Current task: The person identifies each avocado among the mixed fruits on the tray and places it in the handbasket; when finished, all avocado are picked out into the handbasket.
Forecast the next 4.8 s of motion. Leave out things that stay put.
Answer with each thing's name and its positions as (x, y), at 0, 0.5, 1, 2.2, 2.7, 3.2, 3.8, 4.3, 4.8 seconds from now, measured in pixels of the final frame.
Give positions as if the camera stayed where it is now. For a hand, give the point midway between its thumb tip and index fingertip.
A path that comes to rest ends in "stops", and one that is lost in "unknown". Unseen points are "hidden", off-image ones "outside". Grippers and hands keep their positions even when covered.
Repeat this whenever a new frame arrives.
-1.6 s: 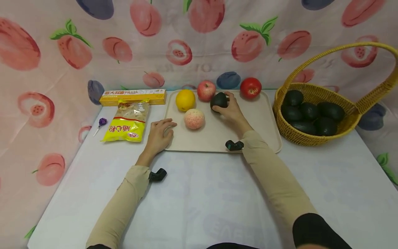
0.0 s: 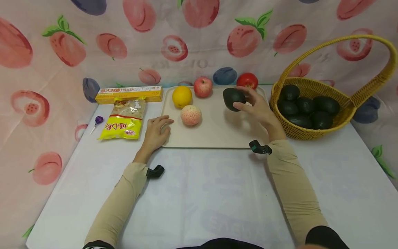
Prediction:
dark green avocado: (234, 99) (245, 100) (259, 97) (285, 89) (300, 88) (313, 85) (320, 86) (313, 86) (310, 86)
right hand: (236, 96) (249, 97) (264, 94) (293, 86) (310, 85) (323, 83) (326, 83) (318, 83) (315, 83)

